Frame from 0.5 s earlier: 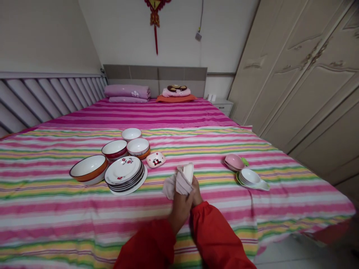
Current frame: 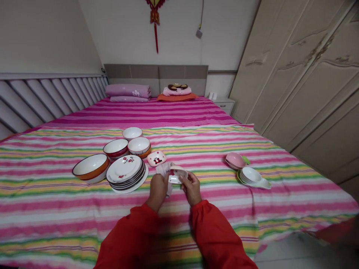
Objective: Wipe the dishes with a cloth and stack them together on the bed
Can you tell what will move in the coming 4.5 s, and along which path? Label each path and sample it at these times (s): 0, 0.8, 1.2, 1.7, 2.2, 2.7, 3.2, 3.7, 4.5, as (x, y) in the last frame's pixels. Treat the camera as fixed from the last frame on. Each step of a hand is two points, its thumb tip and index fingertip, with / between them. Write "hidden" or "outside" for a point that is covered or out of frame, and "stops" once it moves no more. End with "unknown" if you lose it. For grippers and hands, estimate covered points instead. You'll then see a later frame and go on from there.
pale pink cloth: (165, 173) (171, 176) (168, 170) (172, 178) (159, 184) stops
cream square dish with red picture: (178, 175) (184, 172) (178, 176) (182, 171) (180, 170) (179, 171) (207, 147) (221, 146) (225, 148)
left hand: (169, 172)/(166, 183) (179, 174)/(180, 178) (170, 175)/(170, 177) (179, 175)/(179, 172) (161, 184)/(163, 180) (160, 185)/(163, 179) stops
right hand: (180, 175)/(182, 174) (180, 176)/(182, 178) (181, 174)/(183, 180) (183, 174)/(184, 176) (184, 172)/(184, 175) (184, 171)/(185, 176) (210, 147)/(211, 151) (223, 142)/(228, 141) (161, 160)/(162, 162)

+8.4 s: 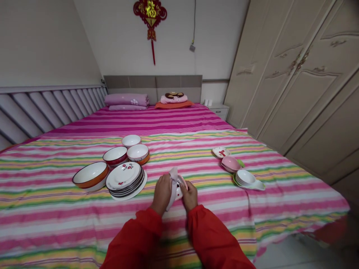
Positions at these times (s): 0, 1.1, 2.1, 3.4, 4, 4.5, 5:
pale pink cloth: (173, 185) (171, 185) (175, 193) (191, 180) (190, 178) (180, 192) (174, 192)
pink square dish with cartoon and dots: (178, 188) (178, 185) (184, 177) hidden (197, 181) (187, 179) (176, 180)
left hand: (170, 179)/(172, 180) (167, 181)/(169, 181) (174, 192)/(178, 190) (193, 188)/(192, 175) (191, 172)/(194, 167) (180, 186)/(183, 192) unknown
right hand: (180, 183)/(179, 184) (181, 182)/(182, 186) (185, 179)/(186, 183) unknown

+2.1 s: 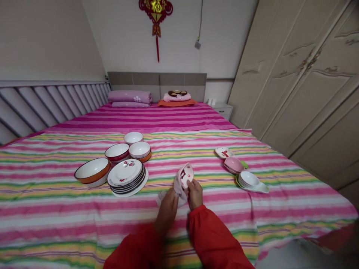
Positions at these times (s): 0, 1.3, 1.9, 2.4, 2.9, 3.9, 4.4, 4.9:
pale pink cloth: (176, 191) (192, 179) (191, 177) (181, 190) (174, 190) (163, 190) stops
pink square dish with cartoon and dots: (186, 176) hidden (198, 180) (189, 177) (177, 179) (207, 149) hidden hidden
left hand: (175, 190)/(179, 189) (194, 187)/(194, 174) (192, 171)/(196, 166) (181, 185)/(184, 190) unknown

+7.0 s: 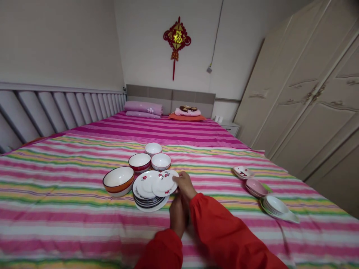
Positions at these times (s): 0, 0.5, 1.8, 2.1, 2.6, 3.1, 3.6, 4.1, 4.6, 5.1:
pale pink cloth: (189, 216) (188, 208) (206, 201) (191, 205) (203, 216) (205, 217) (199, 219) (208, 229) (209, 226) (200, 220)
small white plate with red flowers: (165, 183) (205, 201) (202, 202) (203, 204) (204, 199) (205, 203) (204, 206) (205, 197) (209, 201) (202, 199)
left hand: (184, 197)/(187, 196) (180, 195)/(182, 200) (209, 206)/(209, 195) (194, 203)/(192, 192) (206, 195)/(202, 190) (198, 190)/(209, 191) (203, 193)/(199, 186) (204, 200)/(196, 194) (209, 199)/(197, 189) (206, 195)/(200, 190)
right hand: (173, 176)/(175, 175) (218, 196)/(212, 195) (219, 195)/(210, 200) (213, 197)/(208, 199) (218, 196)/(211, 197) (214, 196)/(208, 197) (212, 197)/(207, 199) (216, 195)/(214, 202) (219, 194)/(213, 195) (212, 195)/(210, 202)

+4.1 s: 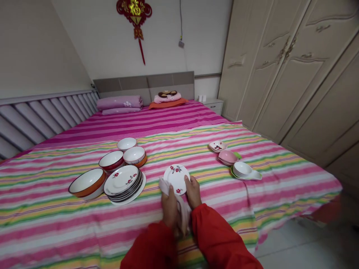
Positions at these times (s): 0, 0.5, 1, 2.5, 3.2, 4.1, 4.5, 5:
pale pink cloth: (179, 206) (178, 204) (166, 202) (162, 201) (163, 202) (162, 203) (162, 203) (166, 193)
small white plate with red flowers: (177, 179) (180, 181) (174, 182) (188, 163) (204, 156) stops
small white plate with red flowers: (122, 179) (122, 179) (122, 179) (122, 179) (122, 179) (134, 175) (167, 176) (173, 186)
left hand: (173, 183)/(169, 178) (176, 180)/(168, 173) (170, 179)/(169, 175) (158, 193)/(161, 192) (158, 193)/(162, 189) unknown
right hand: (185, 175)/(185, 182) (188, 173)/(185, 175) (180, 176)/(181, 182) (196, 162)/(196, 169) (159, 167)/(164, 171) (139, 170)/(144, 170) (174, 170)/(176, 174) (183, 178)/(179, 182)

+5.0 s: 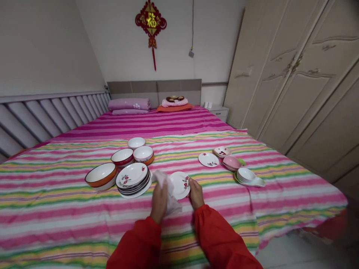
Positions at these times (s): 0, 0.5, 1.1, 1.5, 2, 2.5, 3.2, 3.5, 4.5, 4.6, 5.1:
pale pink cloth: (171, 192) (174, 185) (179, 188) (174, 191) (181, 193) (185, 201) (183, 197) (173, 196) (177, 189) (180, 189) (170, 195)
small white plate with red flowers: (179, 185) (180, 185) (182, 185) (180, 184) (181, 181) (181, 179) (182, 178) (179, 181) (179, 185) stops

